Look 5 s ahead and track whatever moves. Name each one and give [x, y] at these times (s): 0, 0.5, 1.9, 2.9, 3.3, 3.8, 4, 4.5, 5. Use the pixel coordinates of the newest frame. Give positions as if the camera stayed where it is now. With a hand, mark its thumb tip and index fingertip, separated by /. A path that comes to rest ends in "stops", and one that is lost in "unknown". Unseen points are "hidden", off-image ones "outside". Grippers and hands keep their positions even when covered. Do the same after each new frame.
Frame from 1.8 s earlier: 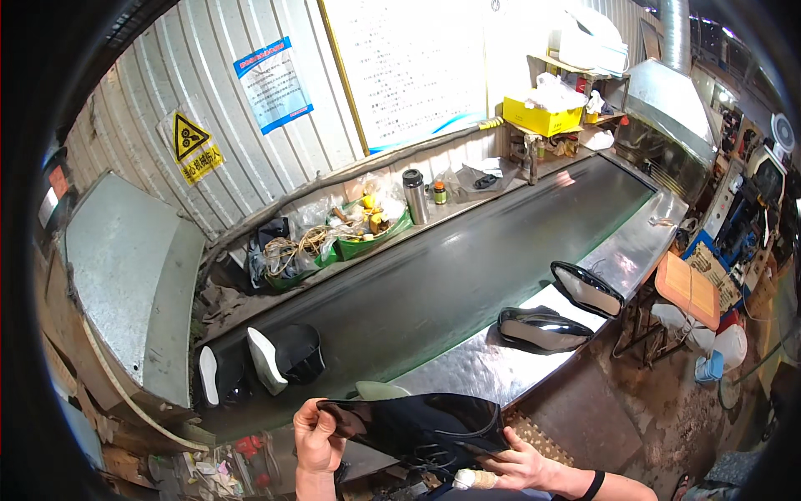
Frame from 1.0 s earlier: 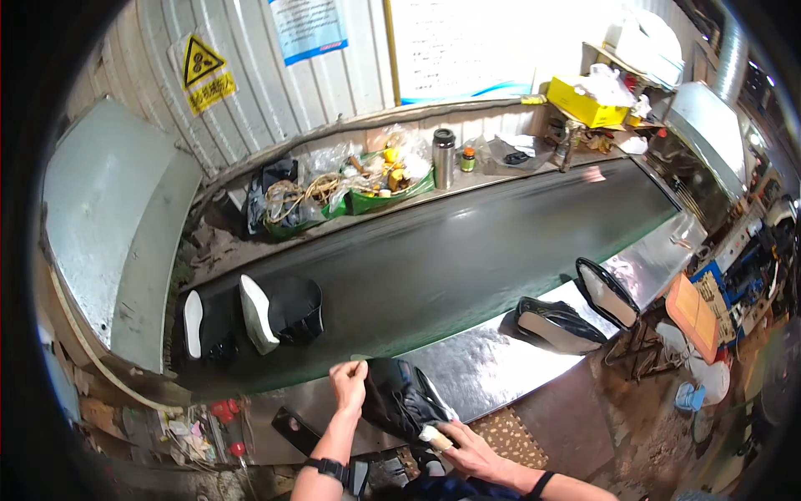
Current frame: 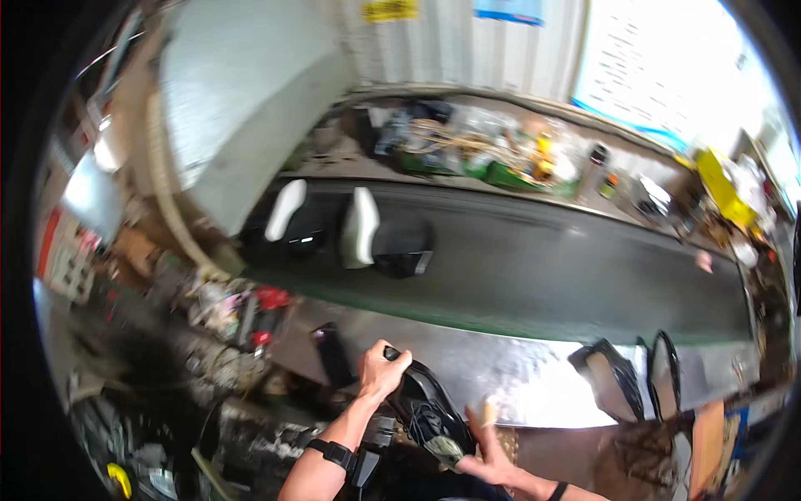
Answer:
black patent lace-up shoe upper: [428, 411] outside outside [190, 492] outside hidden hidden hidden hidden
green shoe last with white insole: [443, 447] outside outside outside outside hidden hidden hidden hidden
black patent lace-up shoe upper: [403, 244] [403, 244] [403, 244] [403, 244] [403, 244] [403, 244] [403, 244] [458, 242] [514, 368]
green shoe last with white insole: [360, 227] [360, 227] [360, 227] [360, 227] [360, 227] [360, 227] [360, 227] [360, 227] [413, 229]
left hand: [409, 354]/[394, 357] [200, 479]/[205, 481] outside outside/[203, 492] outside outside outside/[285, 491] [348, 442]/[346, 429] [410, 265]/[377, 247]
right hand: [456, 463]/[477, 407] [262, 500]/[265, 487] [192, 478]/[196, 478] [193, 476]/[200, 477] [197, 492]/[206, 491] [286, 468]/[285, 450] [406, 379]/[426, 357] [459, 264]/[501, 273] [533, 450]/[533, 413]

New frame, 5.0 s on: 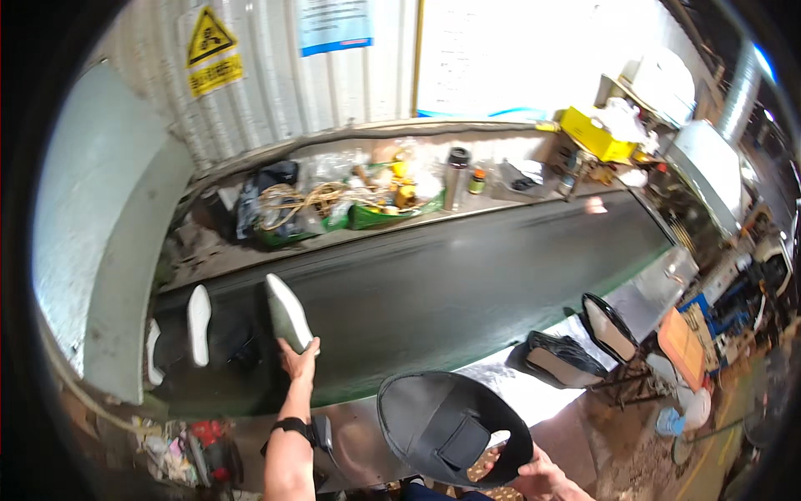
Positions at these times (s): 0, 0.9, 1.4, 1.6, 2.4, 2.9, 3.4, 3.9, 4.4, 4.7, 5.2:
black patent lace-up shoe upper: [453, 428] [470, 445] [500, 500] outside outside outside outside outside [396, 477] [412, 459] [404, 427]
green shoe last with white insole: [288, 314] [334, 368] [369, 402] stops
left hand: [303, 349]/[264, 344] [408, 449]/[400, 424] [432, 492]/[415, 471] outside/[403, 480] outside/[369, 489] outside/[379, 499] outside/[358, 494] outside/[356, 499] [328, 468]/[323, 441] [326, 423]/[327, 397] [362, 379]/[358, 382]
right hand: [517, 474]/[496, 440] [533, 480]/[517, 421] [511, 468]/[506, 383] [495, 464]/[473, 401] [460, 476]/[500, 388] outside/[420, 449] outside/[426, 439] outside/[426, 431] [493, 442]/[464, 426] [491, 444]/[484, 408] [432, 480]/[455, 440]

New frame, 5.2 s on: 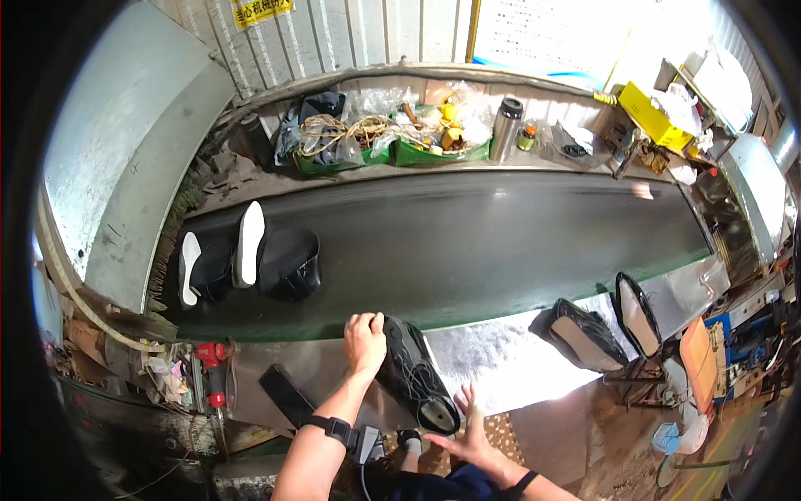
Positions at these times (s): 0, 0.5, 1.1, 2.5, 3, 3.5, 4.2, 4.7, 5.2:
black patent lace-up shoe upper: [413, 373] [423, 405] outside hidden hidden hidden hidden hidden hidden
green shoe last with white insole: [434, 412] [461, 432] hidden hidden hidden hidden hidden hidden hidden
left hand: [380, 316]/[376, 319] [391, 355]/[374, 357] outside outside outside outside outside outside outside
right hand: [428, 436]/[461, 397] [438, 454]/[460, 411] outside/[290, 495] outside outside outside outside outside unknown

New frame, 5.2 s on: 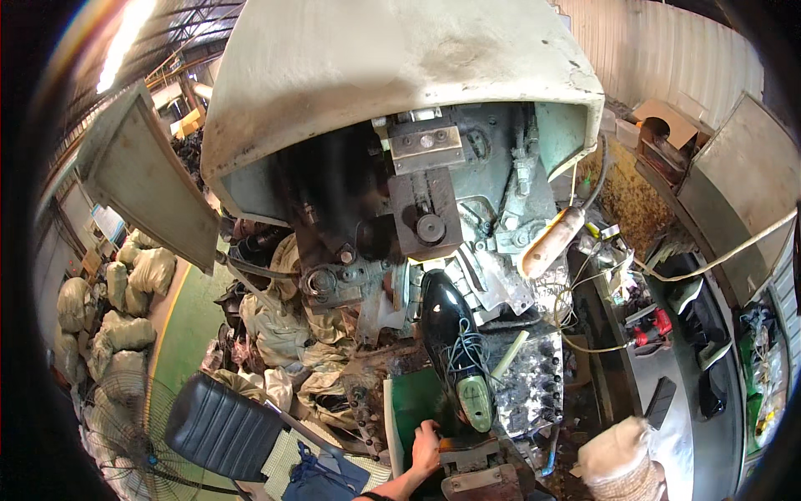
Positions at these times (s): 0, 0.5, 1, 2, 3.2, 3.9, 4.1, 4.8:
black patent lace-up shoe upper: hidden [355, 476] [403, 469] [663, 445] outside hidden hidden hidden
green shoe last with white insole: hidden hidden outside [644, 451] outside hidden hidden hidden
left hand: [451, 442]/[431, 426] [325, 455]/[318, 439] [258, 443]/[312, 423] [634, 387]/[646, 387] [685, 424]/[682, 423] [676, 445]/[677, 429] [661, 484]/[686, 457] [410, 488]/[402, 474]

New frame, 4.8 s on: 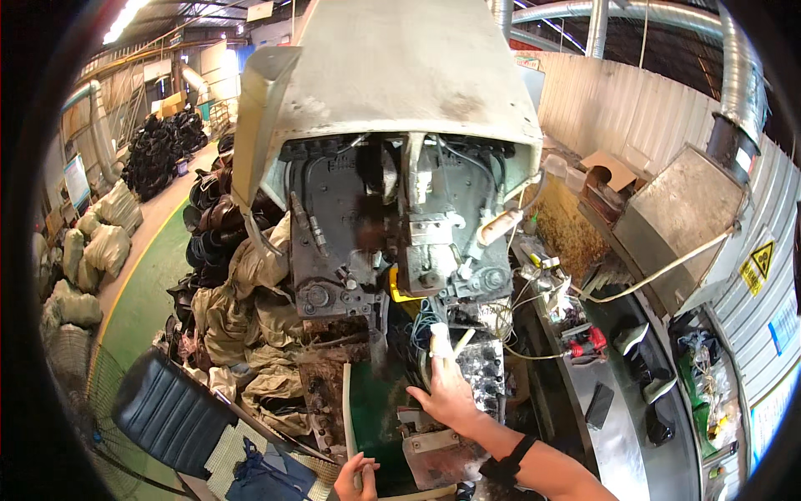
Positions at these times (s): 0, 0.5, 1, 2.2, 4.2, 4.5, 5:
black patent lace-up shoe upper: [423, 341] [419, 339] [474, 419] [650, 464] outside hidden hidden
green shoe last with white insole: [424, 364] [420, 363] [471, 428] [650, 467] outside outside outside
black patent lace-up shoe upper: [660, 422] [660, 422] [660, 422] [660, 422] [660, 422] [660, 422] [669, 474]
left hand: [367, 468]/[360, 454] [356, 428]/[352, 416] [406, 395]/[440, 379] [644, 441]/[635, 430] [616, 435]/[616, 428] [594, 426]/[591, 421] [645, 437]/[649, 418]
right hand: [411, 389]/[437, 350] [410, 382]/[432, 351] [511, 445]/[490, 444] [662, 456]/[660, 446] unknown

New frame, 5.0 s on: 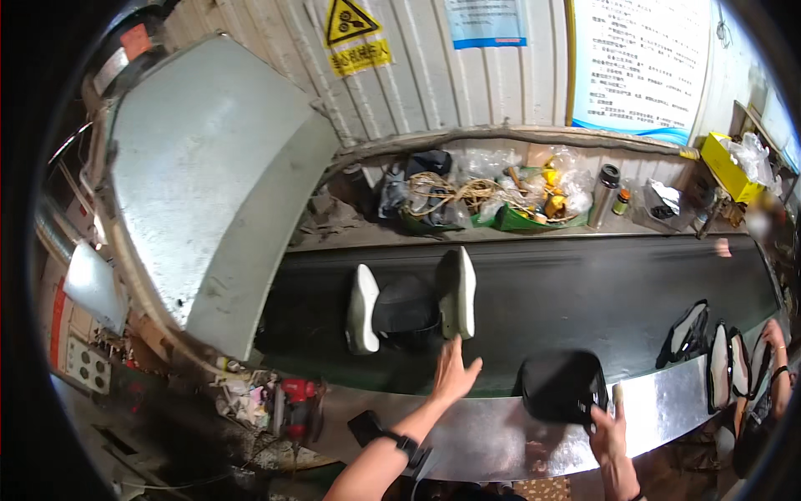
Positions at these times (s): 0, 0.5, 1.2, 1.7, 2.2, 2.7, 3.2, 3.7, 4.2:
black patent lace-up shoe upper: [563, 387] [582, 442] [592, 440] [568, 458] [571, 461] [517, 449] [524, 460] [482, 490] outside
green shoe last with white insole: [459, 293] [496, 331] [545, 428] [545, 428] [545, 428] [545, 428] [584, 497] outside hidden
left hand: [480, 360]/[457, 336] [470, 367]/[483, 337] [518, 426]/[530, 426] [520, 441]/[526, 442] [523, 453]/[531, 441] [505, 399]/[502, 401] [514, 409]/[498, 408] [450, 443]/[434, 445] outside
right hand: [595, 411]/[619, 385] [609, 477]/[603, 463] [618, 480]/[617, 490] [612, 487]/[599, 485] [613, 494]/[599, 489] outside outside/[552, 473] [506, 493]/[529, 449] outside

